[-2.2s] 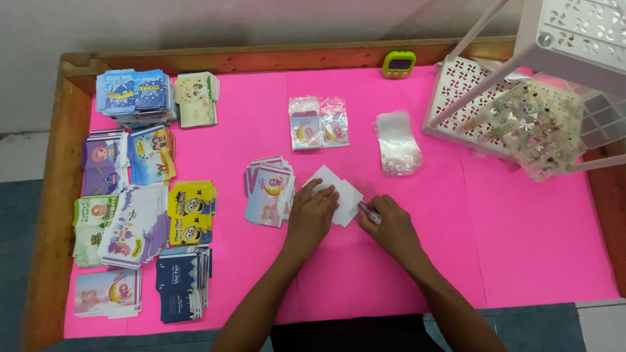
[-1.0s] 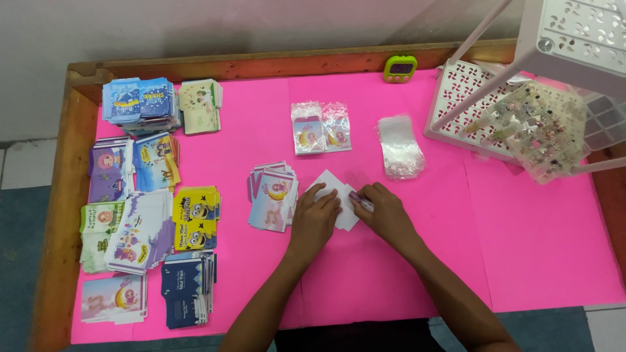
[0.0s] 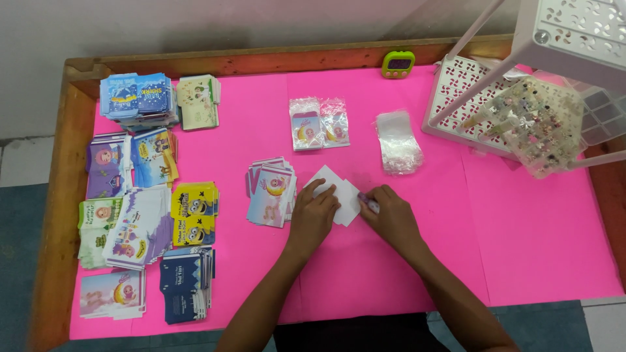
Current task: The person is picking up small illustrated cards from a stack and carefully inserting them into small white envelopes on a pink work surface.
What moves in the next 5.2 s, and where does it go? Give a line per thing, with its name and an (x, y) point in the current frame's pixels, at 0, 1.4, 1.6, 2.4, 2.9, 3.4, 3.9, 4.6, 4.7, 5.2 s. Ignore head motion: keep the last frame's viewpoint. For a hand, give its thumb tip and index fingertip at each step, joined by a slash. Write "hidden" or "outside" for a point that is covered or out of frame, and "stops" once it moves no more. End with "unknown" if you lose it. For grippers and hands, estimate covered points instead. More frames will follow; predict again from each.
small purple glue stick: (370, 203) (378, 205) (398, 190) (428, 176) stops
left hand: (340, 202)/(337, 202) (338, 203)/(341, 189) (335, 205)/(346, 190) (349, 236)/(347, 206) (340, 225)/(343, 207) (339, 220)/(343, 210) (339, 224)/(347, 221) stops
right hand: (361, 206)/(369, 198) (376, 214)/(374, 196) (391, 199)/(393, 184) (427, 185)/(466, 159) (360, 220)/(360, 207) (360, 218)/(362, 214) stops

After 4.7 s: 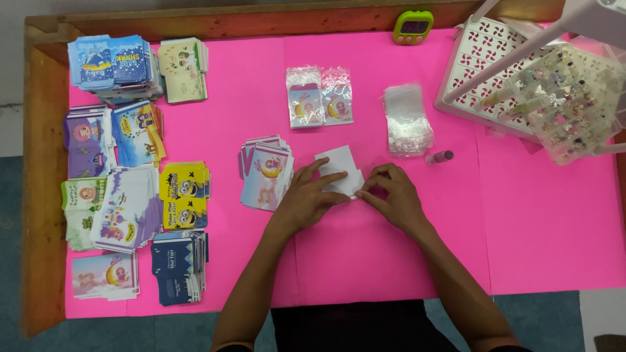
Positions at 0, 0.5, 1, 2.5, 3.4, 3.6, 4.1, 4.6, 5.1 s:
white paper envelope with pastel print: (339, 173) (340, 173) (340, 173) (340, 174) (341, 174) (341, 174) (339, 175) (338, 173) (338, 186)
left hand: (336, 202)/(347, 200) (337, 204)/(346, 201) (337, 206)/(346, 201) (326, 208)/(345, 195) (326, 208)/(345, 195) (326, 206)/(346, 186) (326, 209)/(346, 181) (348, 209)/(349, 184) (359, 213)/(355, 191)
right hand: (361, 194)/(366, 192) (360, 196)/(366, 192) (361, 195)/(367, 192) (345, 209)/(353, 219) (371, 199)/(378, 209) (369, 196)/(375, 206) (347, 205)/(356, 214) (369, 189)/(373, 181) (361, 179)/(373, 161)

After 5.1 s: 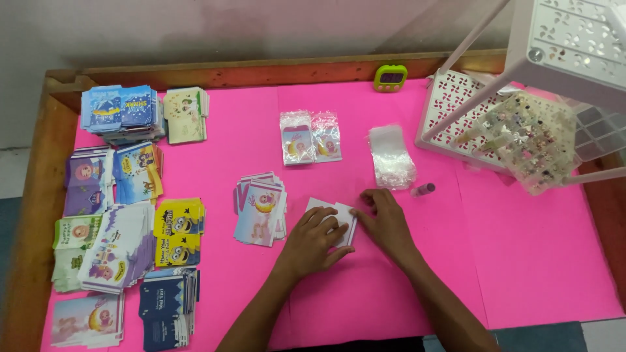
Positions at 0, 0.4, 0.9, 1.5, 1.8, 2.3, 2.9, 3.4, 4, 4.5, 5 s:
left hand: (352, 245)/(347, 225) (338, 220)/(342, 204) (338, 217)/(342, 206) (339, 215)/(340, 204) (338, 215)/(340, 207) (336, 214)/(340, 208) (329, 220)/(340, 209) stops
right hand: (352, 214)/(362, 197) (353, 222)/(357, 202) (350, 223)/(348, 206) (352, 221)/(351, 203) (355, 218)/(353, 207) (360, 216)/(349, 209) (365, 220)/(354, 207) (365, 220)/(356, 208) (366, 220)/(355, 208) (356, 207)/(361, 201) (353, 206)/(359, 200)

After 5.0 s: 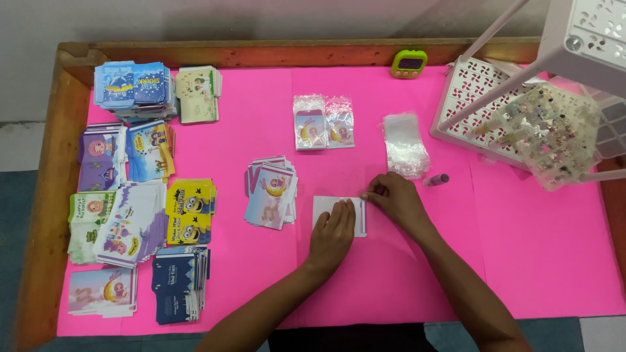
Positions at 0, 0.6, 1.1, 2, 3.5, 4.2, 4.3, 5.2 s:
white paper envelope with pastel print: (339, 216) (340, 215) (340, 217) (341, 216) (341, 216) (362, 172) (360, 175) (357, 176)
left hand: (344, 213)/(351, 203) (346, 212)/(352, 204) (347, 211)/(349, 203) (344, 215)/(349, 200) (346, 210)/(347, 200) (351, 207)/(343, 206) (347, 205)/(343, 208) (344, 205)/(340, 210)
right hand: (365, 199)/(371, 194) (347, 198)/(359, 204) (351, 199)/(358, 203) (367, 200)/(375, 204) (368, 213)/(367, 205) (351, 200)/(353, 200) (348, 201)/(350, 205) (362, 198)/(366, 193)

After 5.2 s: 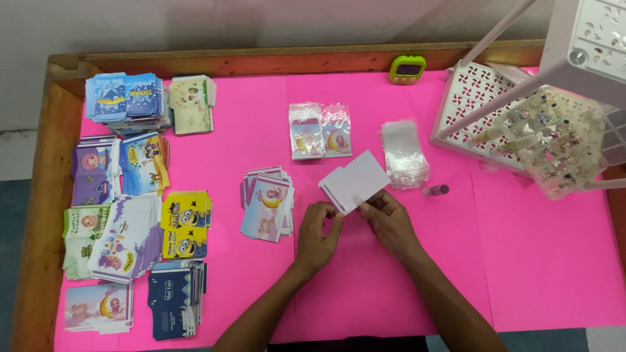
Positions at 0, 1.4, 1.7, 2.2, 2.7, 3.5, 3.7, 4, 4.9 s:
white paper envelope with pastel print: (354, 183) (346, 189) (349, 197) (351, 196) (353, 199) stops
left hand: (340, 213)/(337, 218) (335, 210)/(332, 200) (341, 215)/(338, 204) (344, 217)/(344, 210) (339, 213)/(339, 214) stops
right hand: (359, 206)/(363, 200) (391, 194)/(368, 187) (361, 208)/(367, 185) (359, 207)/(364, 195) (358, 212)/(361, 203) (354, 211)/(358, 204) (363, 207)/(361, 200) (357, 215)/(359, 204) (359, 212)/(361, 198)

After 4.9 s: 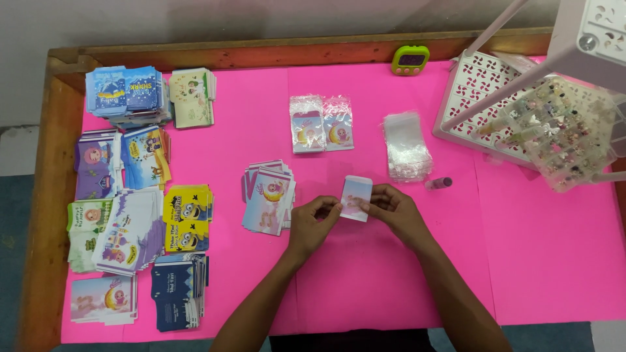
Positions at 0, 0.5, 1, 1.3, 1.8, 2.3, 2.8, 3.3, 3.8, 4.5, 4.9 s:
white paper envelope with pastel print: (356, 198) (359, 201) (362, 206) (362, 207) (362, 207) (362, 208) (361, 205) (359, 199) (356, 197) (353, 212) (356, 216)
right hand: (362, 208)/(364, 193) (361, 209)/(368, 195) (360, 208)/(369, 193) (361, 205)/(368, 197) (368, 202)/(376, 202) (369, 199)/(375, 203) (370, 195)/(372, 196) (362, 205)/(365, 202) (358, 211)/(362, 204) (361, 208)/(361, 212) (367, 200)/(359, 206)

